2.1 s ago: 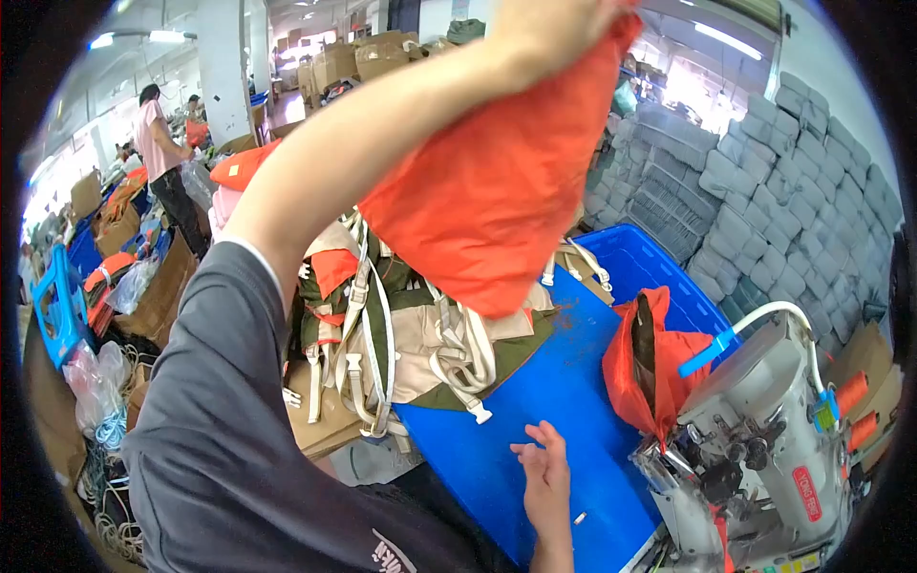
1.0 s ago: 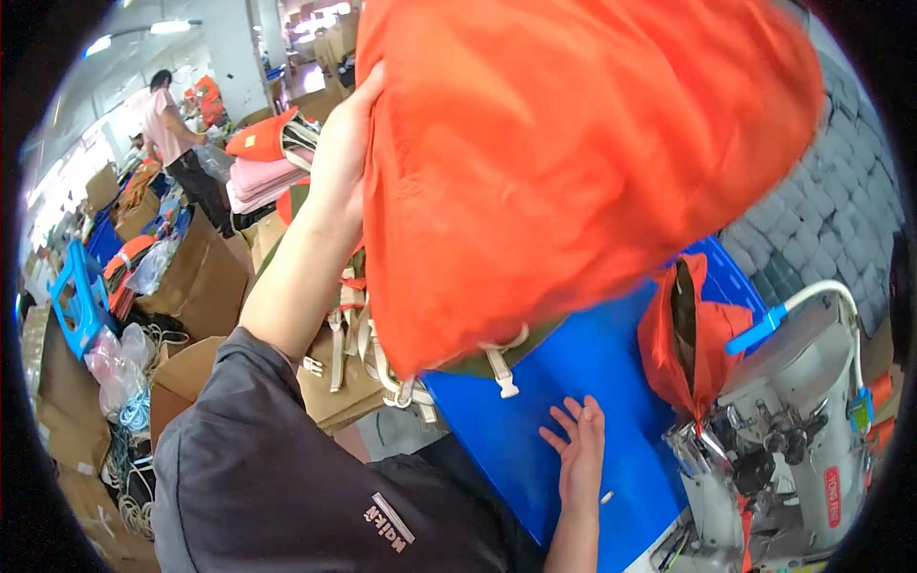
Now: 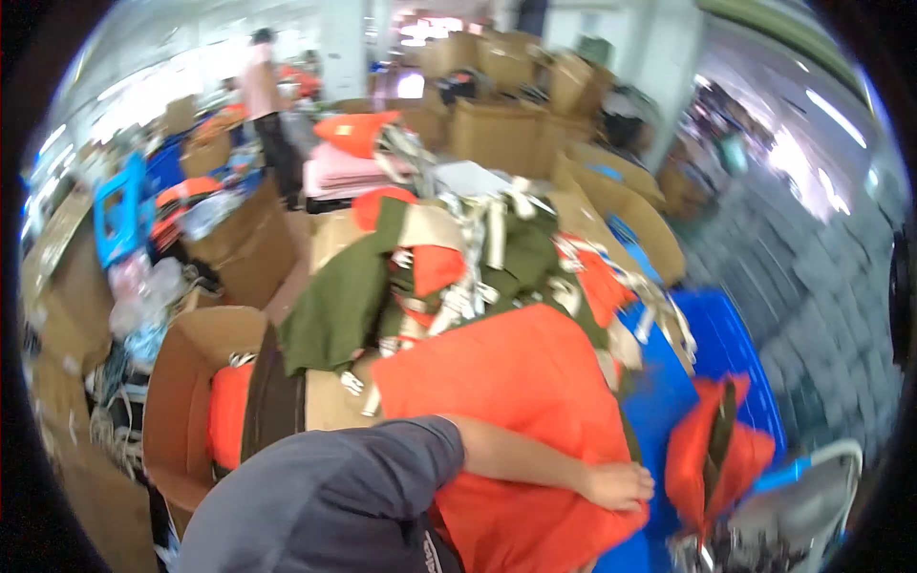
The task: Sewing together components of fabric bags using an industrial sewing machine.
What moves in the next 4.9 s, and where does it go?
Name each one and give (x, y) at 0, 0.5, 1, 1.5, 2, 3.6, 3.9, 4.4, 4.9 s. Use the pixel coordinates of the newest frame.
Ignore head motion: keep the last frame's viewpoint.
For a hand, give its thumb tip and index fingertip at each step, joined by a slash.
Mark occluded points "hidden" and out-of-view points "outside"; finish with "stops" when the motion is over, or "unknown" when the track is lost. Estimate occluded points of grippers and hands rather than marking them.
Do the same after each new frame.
orange-lined olive and beige fabric bag: (516, 423) (495, 437) (540, 464) (558, 484) (524, 460) (507, 465) (516, 463) (503, 424) (491, 413)
left hand: (633, 514)/(637, 500) (467, 330)/(490, 327) (416, 280)/(441, 297) (428, 355)/(466, 351) (403, 348)/(444, 325) (628, 488)/(632, 478) (612, 496)/(614, 488) (626, 513)/(628, 509) (691, 523)/(690, 514)
right hand: (541, 555)/(577, 537) (672, 555)/(690, 530) (675, 468)/(684, 445) (699, 352)/(710, 296) outside (618, 529)/(650, 521) (632, 490)/(657, 485) (662, 486)/(661, 487) (692, 525)/(694, 511)

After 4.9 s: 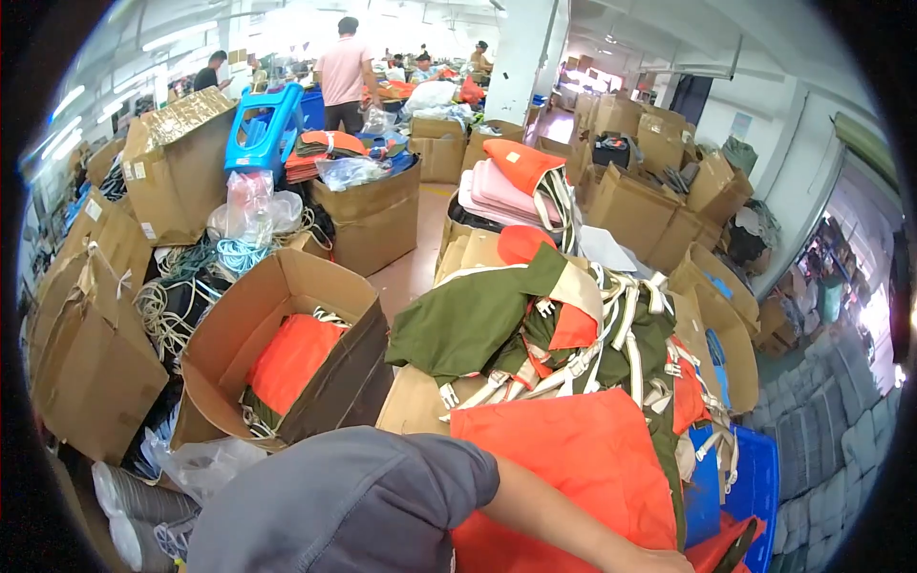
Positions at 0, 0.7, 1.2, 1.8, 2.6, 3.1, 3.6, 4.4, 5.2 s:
orange-lined olive and beige fabric bag: (566, 473) (563, 457) (593, 541) (610, 558) (610, 566) (589, 567) (587, 564) (590, 570) (580, 571)
right hand: outside (630, 506)/(631, 500) outside outside outside outside outside outside unknown

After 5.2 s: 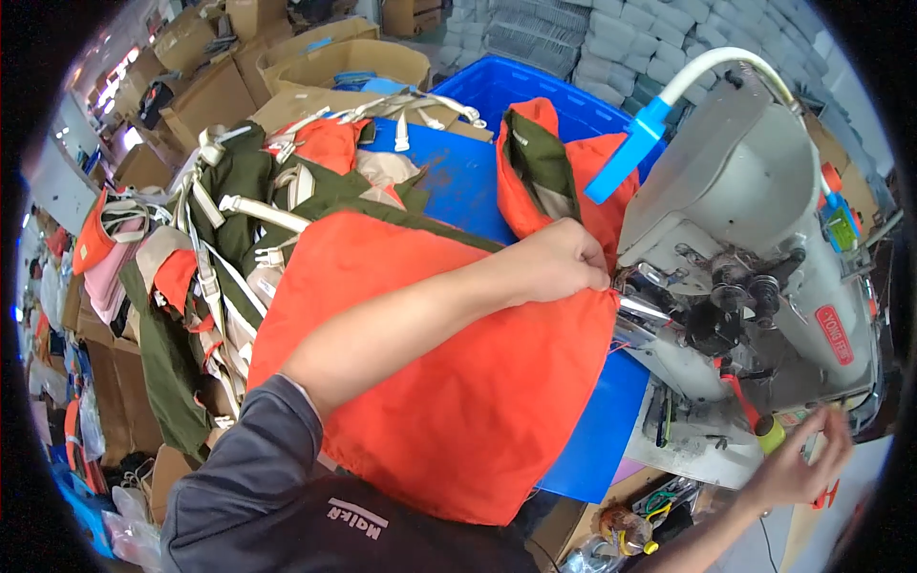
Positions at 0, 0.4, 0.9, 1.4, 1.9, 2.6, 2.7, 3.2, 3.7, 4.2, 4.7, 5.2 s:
orange-lined olive and beige fabric bag: (437, 361) (443, 367) (433, 364) (430, 367) (434, 363) (445, 353) (443, 352) (450, 347) (437, 334) (431, 333) (440, 333) (441, 326)
left hand: (604, 287)/(601, 288) (592, 297)/(588, 278) (577, 356)/(576, 333) (565, 348)/(573, 331) (588, 342)/(591, 334) (591, 343)/(604, 308) (589, 348)/(600, 308) (407, 321)/(393, 266) (566, 372)/(554, 304) (581, 360)/(576, 324) (585, 369)/(600, 340) (606, 353)/(613, 325)
right hand: (836, 415)/(846, 407) (583, 353)/(587, 338) (581, 350)/(576, 343) (577, 354)/(579, 339) (587, 341)/(585, 327) (584, 354)/(585, 349) (590, 350)/(589, 342) (603, 333)/(598, 322) (583, 351)/(587, 331) (577, 364)/(578, 342) (587, 361)/(587, 333) (610, 342)/(604, 318)

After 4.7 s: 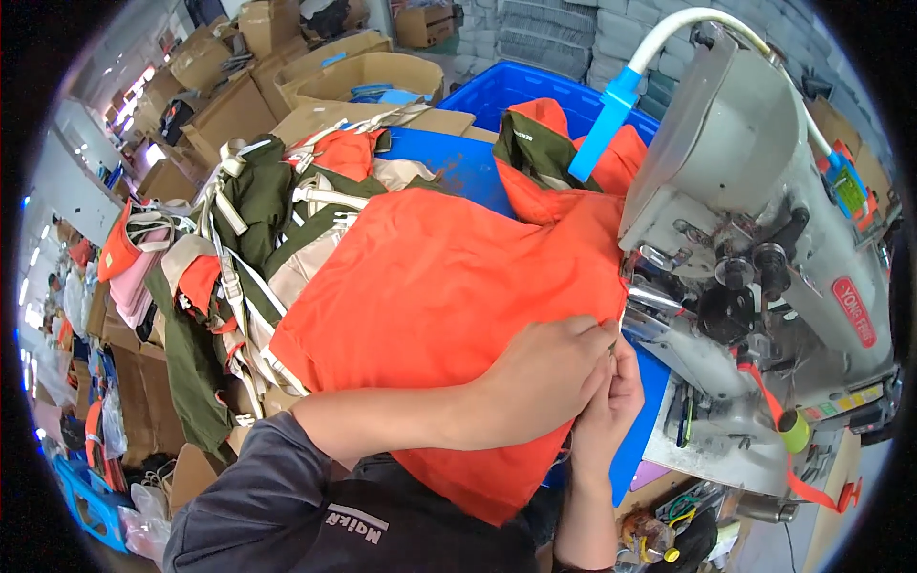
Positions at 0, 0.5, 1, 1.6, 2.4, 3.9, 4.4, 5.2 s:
orange-lined olive and beige fabric bag: (451, 329) (453, 324) (459, 321) (455, 326) (459, 319) (471, 305) (472, 302) (472, 289)
left hand: (597, 363)/(612, 333) (619, 347)/(626, 317) (599, 339)/(615, 315) (606, 337)/(620, 318) (604, 401)/(615, 329) (585, 408)/(602, 343) (597, 394)/(618, 337) (556, 457)/(591, 391)
right hand: (600, 355)/(600, 327) (623, 336)/(617, 312) (598, 350)/(601, 328) (603, 341)/(601, 318) (605, 362)/(616, 327) (596, 381)/(602, 348) (610, 372)/(608, 331) (575, 434)/(584, 407)

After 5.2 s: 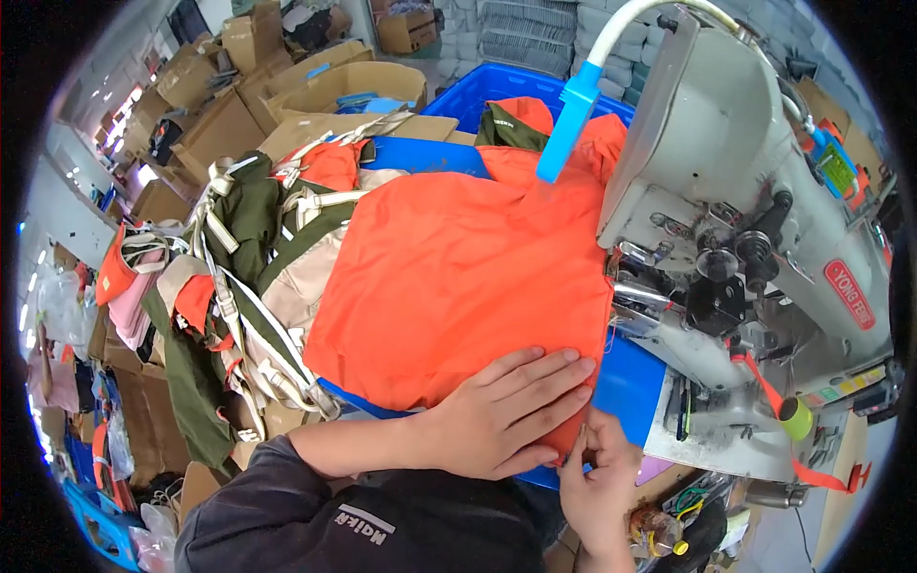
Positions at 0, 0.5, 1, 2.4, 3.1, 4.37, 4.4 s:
orange-lined olive and beige fabric bag: (458, 294) (460, 295) (457, 271) (465, 275) (467, 244) (442, 241) (449, 248)
left hand: (552, 457)/(583, 389) (556, 423)/(591, 375) (581, 390)/(606, 340) (552, 390)/(581, 361) (561, 345)/(593, 322) (577, 339)/(577, 324) (593, 344)/(583, 332)
right hand: (571, 432)/(578, 405) (564, 422)/(573, 389) (598, 379)/(588, 364) (584, 373)/(572, 387) (600, 336)/(584, 339) (623, 317)/(605, 331) (635, 323)/(616, 331)

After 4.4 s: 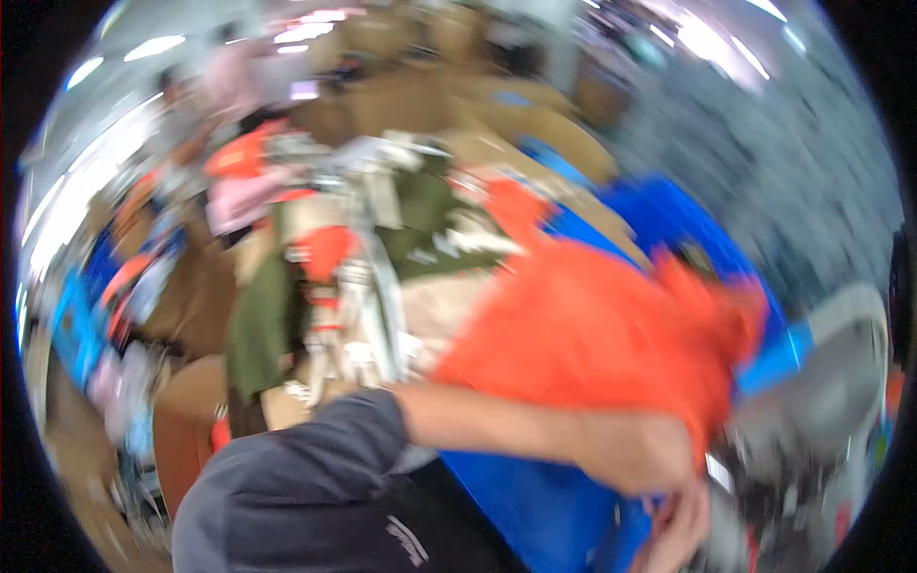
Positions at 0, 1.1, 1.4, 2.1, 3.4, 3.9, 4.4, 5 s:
orange-lined olive and beige fabric bag: (587, 351) (603, 345) (616, 354) (613, 350) (603, 343) (598, 331) (587, 315) (599, 479)
left hand: (658, 488)/(656, 474) (655, 464)/(675, 451) (664, 459)/(672, 448) (675, 442)/(688, 433) (681, 423)/(690, 409) (666, 428)/(681, 402) (535, 378)/(527, 365) outside/(663, 542)
right hand: (694, 484)/(676, 484) (696, 458)/(678, 463) (694, 462)/(677, 468) unknown

